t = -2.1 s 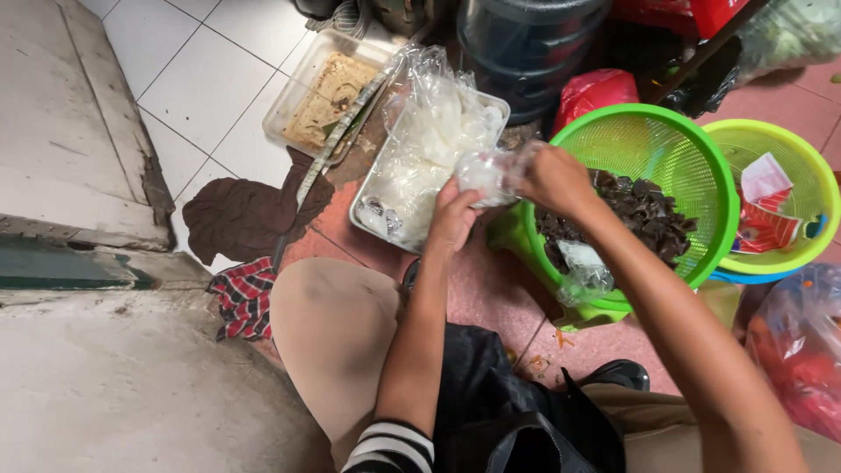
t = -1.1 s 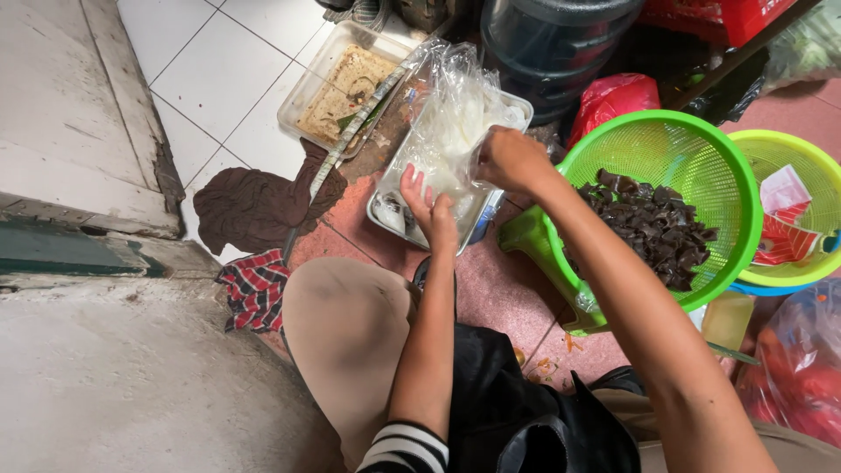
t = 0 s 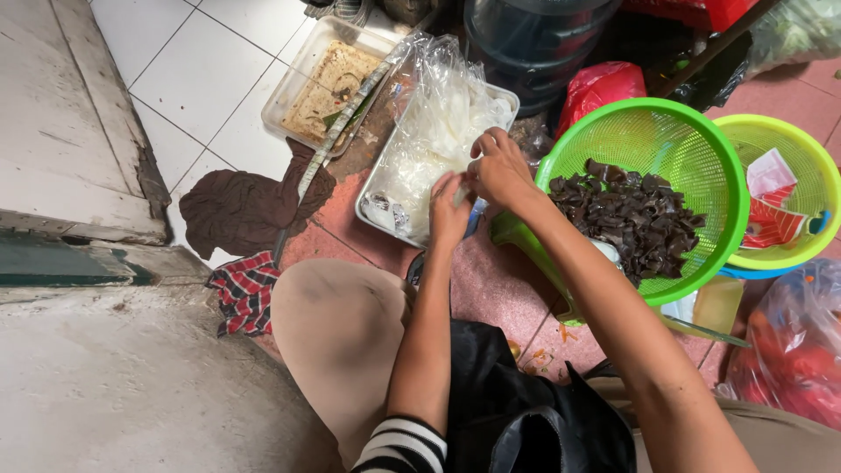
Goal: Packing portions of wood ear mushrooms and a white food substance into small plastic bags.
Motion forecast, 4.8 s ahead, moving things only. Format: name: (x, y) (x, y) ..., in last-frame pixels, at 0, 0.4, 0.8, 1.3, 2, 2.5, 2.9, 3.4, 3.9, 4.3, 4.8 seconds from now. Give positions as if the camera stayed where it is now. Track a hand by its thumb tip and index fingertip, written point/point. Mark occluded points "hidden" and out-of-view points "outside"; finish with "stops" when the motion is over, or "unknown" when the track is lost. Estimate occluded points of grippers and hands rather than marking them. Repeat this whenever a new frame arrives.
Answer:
small clear plastic portion bag: (606, 254) (606, 254) (606, 254) (629, 264) (632, 248) (632, 250) (642, 245) (721, 227) outside (801, 250) (673, 286)
pinch of white food strands: hidden (471, 159) (606, 175) (662, 263) hidden hidden hidden hidden hidden hidden hidden
left hand: (471, 195)/(466, 175) (463, 200)/(461, 187) (565, 280)/(567, 251) (593, 255)/(590, 249) (592, 244)/(598, 233) (590, 248)/(598, 232) (593, 238)/(606, 227) (670, 193)/(678, 184) (725, 326)/(761, 292) (712, 278)/(694, 286) (625, 297)/(609, 280)
right hand: (473, 188)/(469, 181) (483, 146)/(481, 141) (620, 160)/(619, 151) (680, 264)/(674, 253) (616, 251)/(616, 240) (633, 251)/(623, 233) (629, 229)/(642, 220) (733, 217)/(746, 209) (761, 264)/(773, 241) (807, 257)/(821, 238) (665, 286)/(670, 264)

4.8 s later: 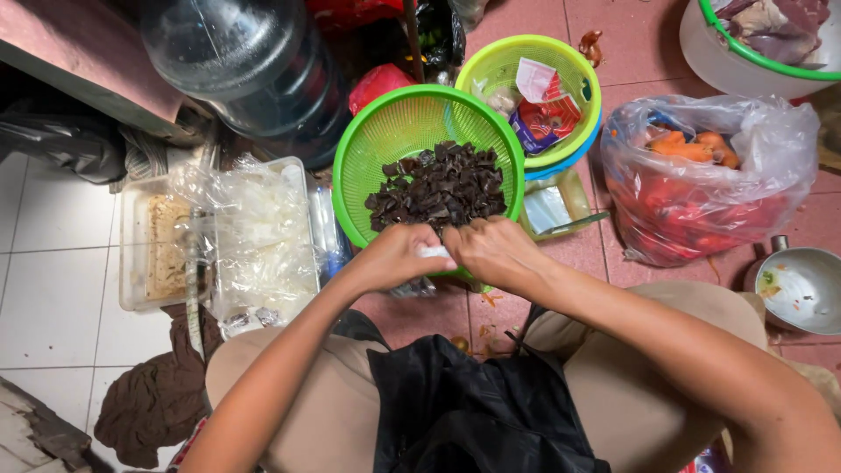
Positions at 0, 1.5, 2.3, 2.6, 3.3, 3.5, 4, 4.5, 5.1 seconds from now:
small clear plastic portion bag: (431, 255) (405, 191) (402, 243) (375, 283) (286, 314) hidden hidden hidden hidden
small clear plastic portion bag: hidden hidden hidden hidden (328, 262) (313, 266) (366, 207) (422, 193) (391, 190)
left hand: (448, 266)/(434, 258) (393, 191)/(394, 173) (401, 219)/(406, 218) (375, 261)/(383, 259) (284, 289)/(278, 285) (303, 270)/(305, 273) (336, 192)/(338, 192) (403, 197)/(419, 188) (367, 179)/(388, 170)
right hand: (465, 239)/(457, 219) (397, 205)/(393, 170) (400, 241)/(394, 218) (358, 259)/(354, 251) (327, 257)/(327, 248) (306, 246)/(304, 242) (399, 202)/(392, 187) (438, 148)/(431, 150) (455, 226)/(444, 211)

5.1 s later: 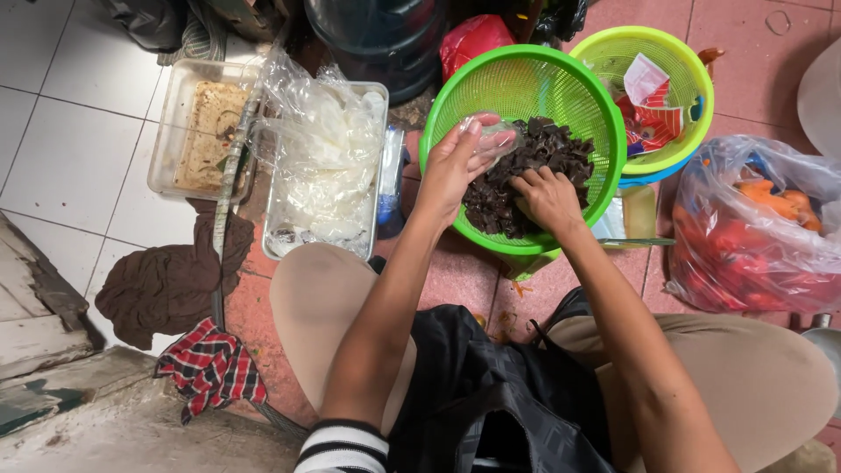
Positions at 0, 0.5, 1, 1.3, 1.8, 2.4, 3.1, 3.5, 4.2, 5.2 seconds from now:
small clear plastic portion bag: (491, 142) (480, 140) (483, 141) (480, 145) (478, 158) (518, 176) (519, 176) (521, 172) (532, 152) (526, 182)
pinch of wood ear mushrooms: hidden hidden hidden hidden (547, 176) (544, 161) (523, 163) hidden hidden hidden
left hand: (473, 123)/(494, 119) (457, 123)/(479, 120) (461, 125)/(482, 122) (461, 126)/(482, 124) (457, 134)/(477, 133) (502, 159)/(519, 149) (496, 157)/(522, 144) (499, 166)/(519, 157) (516, 111)/(504, 93) (520, 191)/(526, 183)
right hand: (521, 200)/(515, 182) (525, 189)/(520, 170) (524, 193)/(521, 168) (525, 189)/(514, 174) (544, 162)/(536, 159) (548, 161)/(534, 142) (538, 169)/(531, 152) (541, 168)/(541, 165) (586, 126)/(590, 117) (530, 209)/(495, 155)

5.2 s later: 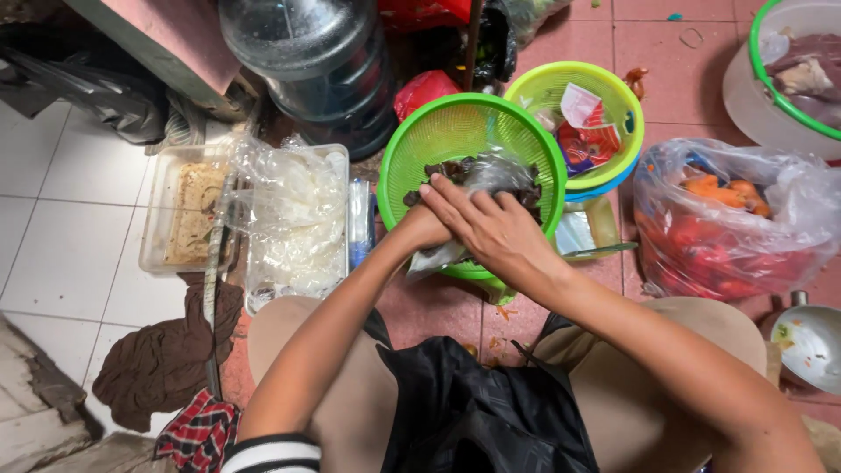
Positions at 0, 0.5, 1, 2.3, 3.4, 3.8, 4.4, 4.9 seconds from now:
small clear plastic portion bag: (470, 210) (424, 234) (456, 180) (448, 198) (425, 203) (336, 217) (331, 250) (332, 258)
left hand: (473, 219)/(478, 212) (446, 217)/(448, 216) (426, 166)/(432, 156) (437, 182)/(444, 167) (416, 168)/(428, 171) (300, 178)/(318, 167) (209, 239)/(184, 219) (252, 216)/(221, 200)
right hand: (471, 233)/(427, 189) (480, 223)/(479, 216) (441, 245)/(410, 217) (444, 194)/(446, 170) (436, 189)/(436, 164) (303, 169)/(300, 163) (312, 250)/(304, 241) (257, 205)/(263, 204)

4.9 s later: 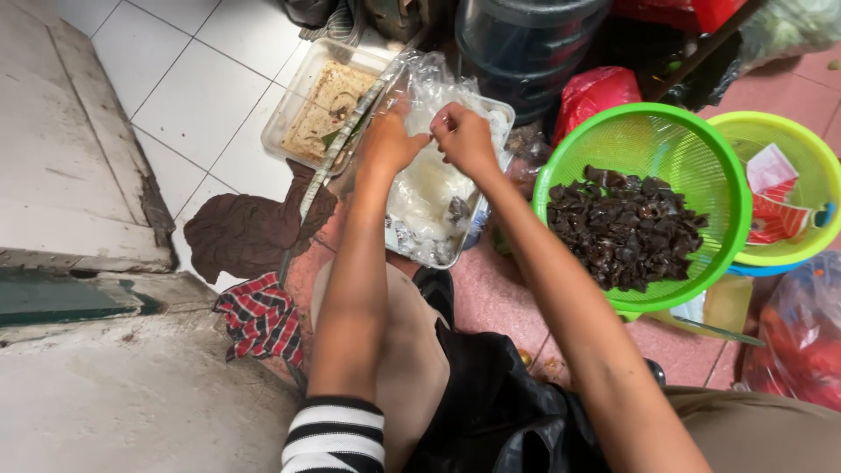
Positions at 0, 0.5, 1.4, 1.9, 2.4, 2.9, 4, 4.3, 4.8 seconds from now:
small clear plastic portion bag: (427, 121) (589, 120) (618, 166) (613, 140) (611, 144) (615, 148) (621, 179) (613, 192) (642, 209)
pinch of wood ear mushrooms: hidden hidden hidden hidden hidden hidden (633, 238) (669, 227) (687, 198)
left hand: (421, 134)/(401, 106) (557, 114)/(566, 112) (613, 144)/(632, 141) (597, 101)/(620, 99) (604, 107)/(624, 106) (608, 114)/(629, 114) (620, 144)/(635, 153) (598, 137)/(631, 170) (606, 155)/(664, 188)
right hand: (433, 125)/(436, 127) (607, 133)/(616, 117) (603, 227)/(604, 187) (607, 216)/(605, 203) (597, 227)/(596, 197) (587, 235)/(589, 202) (625, 258)/(629, 234) (672, 227)/(670, 224) (710, 202)/(691, 184)

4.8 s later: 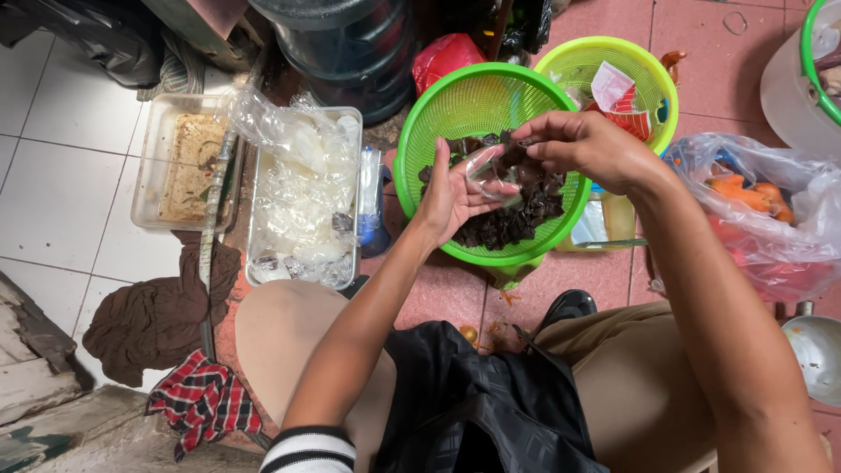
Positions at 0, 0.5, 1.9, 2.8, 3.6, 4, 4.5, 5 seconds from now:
small clear plastic portion bag: (490, 175) (489, 169) (502, 158) (504, 173) (480, 177) (451, 236) (505, 203) (487, 189)
left hand: (436, 140)/(503, 148) (438, 146)/(495, 140) (499, 147)/(505, 145) (493, 193)/(494, 168) (498, 171)/(497, 195) (486, 229)/(470, 239) (480, 216)/(489, 206) (479, 170)/(480, 163)
right hand: (533, 152)/(515, 140) (512, 154)/(512, 141) (505, 172)/(494, 136) (509, 159)/(521, 148) (604, 137)/(604, 100) (502, 217)/(488, 168) (531, 201)/(521, 223) (501, 175)/(497, 174)

